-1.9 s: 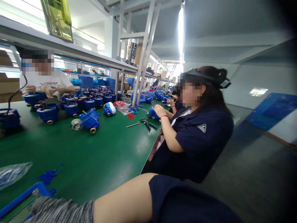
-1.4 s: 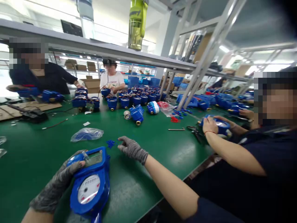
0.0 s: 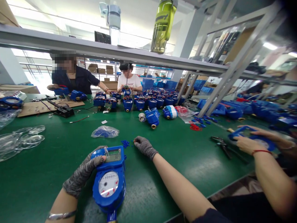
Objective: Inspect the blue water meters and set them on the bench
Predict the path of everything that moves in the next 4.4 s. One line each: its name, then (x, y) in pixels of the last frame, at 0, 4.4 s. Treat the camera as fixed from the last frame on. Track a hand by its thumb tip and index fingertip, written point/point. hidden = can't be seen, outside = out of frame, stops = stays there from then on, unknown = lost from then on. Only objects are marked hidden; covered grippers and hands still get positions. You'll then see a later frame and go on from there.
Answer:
right hand: (134, 142)/(134, 142) (131, 152)/(129, 152)

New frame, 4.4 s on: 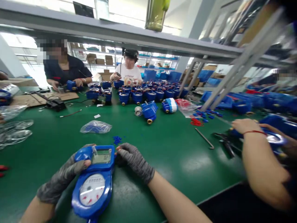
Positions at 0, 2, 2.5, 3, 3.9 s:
blue water meter: (94, 180) hidden hidden (99, 181) (102, 178)
right hand: (118, 150)/(117, 150) (129, 145)/(128, 144) (129, 146)/(129, 146) (131, 164)/(129, 161) (128, 190)/(121, 185)

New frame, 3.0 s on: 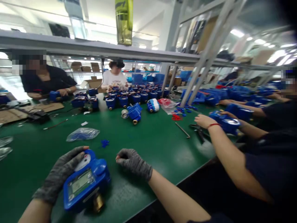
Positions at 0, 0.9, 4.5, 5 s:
blue water meter: (86, 181) (85, 179) outside outside
blue water meter: (135, 113) (135, 113) (134, 132) (94, 187)
right hand: (116, 161)/(115, 160) (113, 183)/(107, 181) (134, 130)/(134, 124) (109, 153)/(109, 149)

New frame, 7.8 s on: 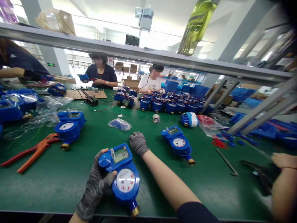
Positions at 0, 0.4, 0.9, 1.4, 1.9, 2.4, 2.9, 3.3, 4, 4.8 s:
left hand: (115, 168)/(106, 151) (114, 161)/(110, 149) (113, 162)/(110, 150) (112, 161)/(109, 150) (120, 153)/(121, 141) (109, 163)/(108, 153) (114, 161)/(111, 151) (116, 167)/(112, 153) (118, 168)/(111, 153) (120, 169)/(112, 154)
right hand: (131, 140)/(130, 140) (130, 159)/(130, 159) (115, 176)/(114, 178) (109, 191)/(109, 184) (145, 140)/(143, 138) (139, 138)/(139, 139) (143, 145)/(143, 146) (143, 145)/(143, 146) (141, 159)/(139, 159) (137, 157)/(134, 156)

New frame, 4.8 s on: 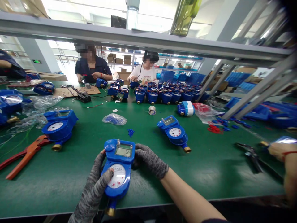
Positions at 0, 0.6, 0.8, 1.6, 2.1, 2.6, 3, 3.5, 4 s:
blue water meter: (117, 169) (111, 165) (110, 163) (113, 170) (113, 170) (113, 170) (113, 170) (97, 150) (84, 132)
left hand: (113, 166)/(106, 150) (111, 177)/(88, 160) (106, 172)/(91, 150) (100, 153)/(104, 147) (100, 153)/(103, 148) (100, 153)/(103, 149) (98, 163)/(103, 151) (94, 161)/(85, 150) (87, 141)/(73, 134)
right hand: (132, 151)/(129, 151) (141, 136)/(140, 132) (136, 132)/(135, 130) (138, 158)/(136, 158) (136, 164)/(134, 164) (133, 162)/(130, 159) (130, 161)/(128, 156) (164, 127)/(168, 119) (176, 129)/(172, 124)

